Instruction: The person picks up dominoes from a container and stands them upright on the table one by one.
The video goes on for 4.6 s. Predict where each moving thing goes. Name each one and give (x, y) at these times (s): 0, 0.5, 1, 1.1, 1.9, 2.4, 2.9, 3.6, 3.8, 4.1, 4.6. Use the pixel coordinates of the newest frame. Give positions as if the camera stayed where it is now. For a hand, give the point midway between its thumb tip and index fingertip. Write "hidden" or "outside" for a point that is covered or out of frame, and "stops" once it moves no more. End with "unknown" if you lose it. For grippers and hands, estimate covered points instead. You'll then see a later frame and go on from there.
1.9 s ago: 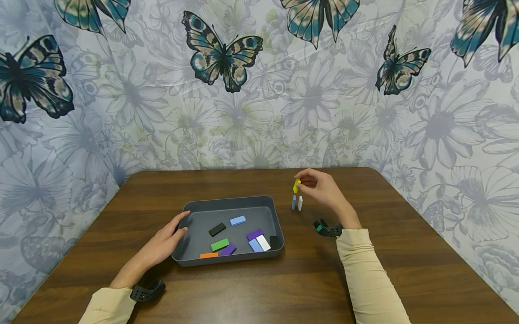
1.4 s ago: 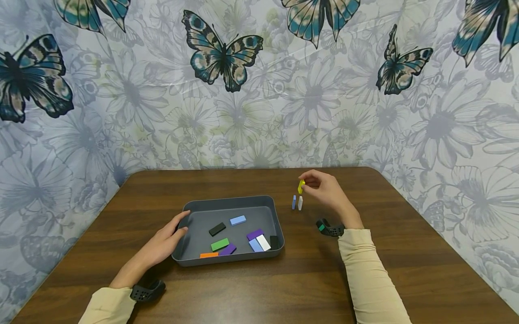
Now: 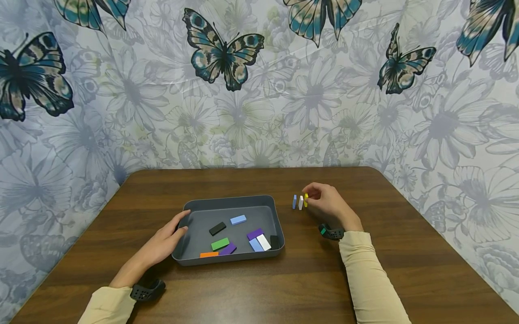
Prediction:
right hand: (305, 197) (305, 201) (306, 204) (306, 205) (305, 195) (294, 187) (290, 189) (287, 190) stops

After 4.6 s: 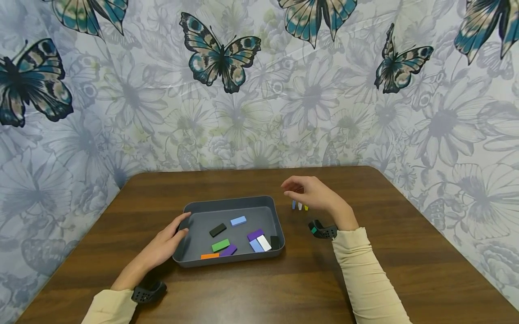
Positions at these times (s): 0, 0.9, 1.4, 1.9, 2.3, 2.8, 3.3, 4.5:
right hand: (284, 193) (276, 200) (269, 205) (263, 211) (259, 215) (257, 218) (254, 227) (250, 237)

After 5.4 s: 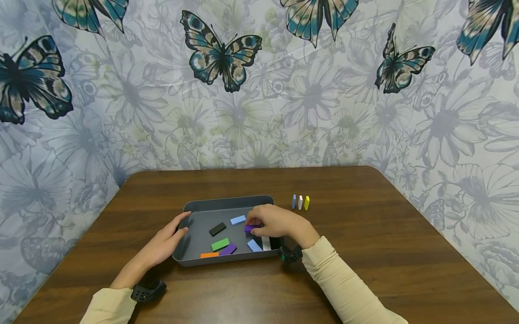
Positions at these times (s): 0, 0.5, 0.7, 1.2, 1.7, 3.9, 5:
purple domino: (252, 229) (254, 222) (255, 218) (255, 215) (255, 218) (253, 232) (258, 215)
right hand: (249, 232) (250, 225) (252, 221) (253, 218) (253, 221) (250, 234) (255, 217)

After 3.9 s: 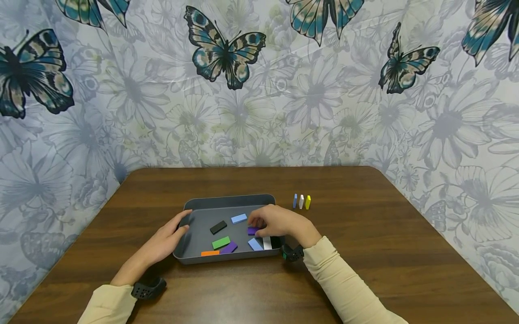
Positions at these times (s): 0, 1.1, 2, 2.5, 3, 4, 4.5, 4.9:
purple domino: (255, 231) (260, 214) (282, 190) (295, 183) (308, 183) (315, 197) (315, 202) (316, 204)
right hand: (252, 233) (258, 216) (280, 193) (293, 185) (307, 183) (315, 197) (315, 202) (315, 193)

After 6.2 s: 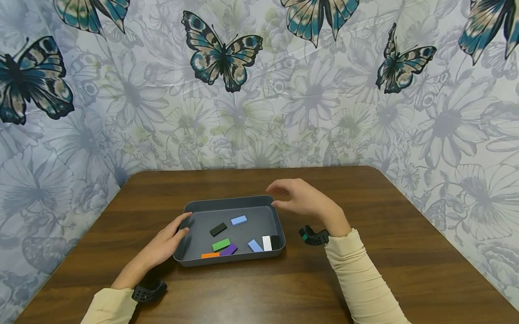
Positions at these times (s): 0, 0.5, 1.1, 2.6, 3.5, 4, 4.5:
light blue domino: (255, 246) (255, 246) (254, 247) (273, 199) (309, 183) (319, 188) (320, 198)
right hand: (270, 201) (256, 225) (247, 246) (272, 204) (310, 182) (319, 185) (321, 194)

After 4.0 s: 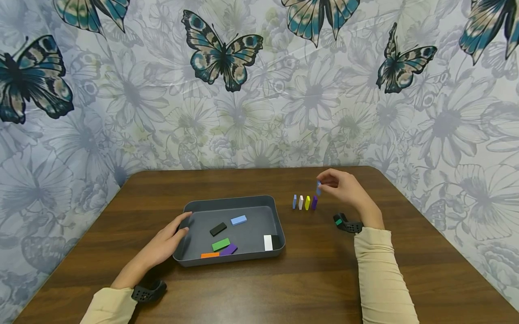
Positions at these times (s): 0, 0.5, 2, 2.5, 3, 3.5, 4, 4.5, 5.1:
light blue domino: (319, 188) (321, 198) (321, 203) stops
right hand: (319, 185) (322, 194) (313, 190) (299, 190) (284, 198) (265, 209) (247, 217) (240, 225) (241, 230)

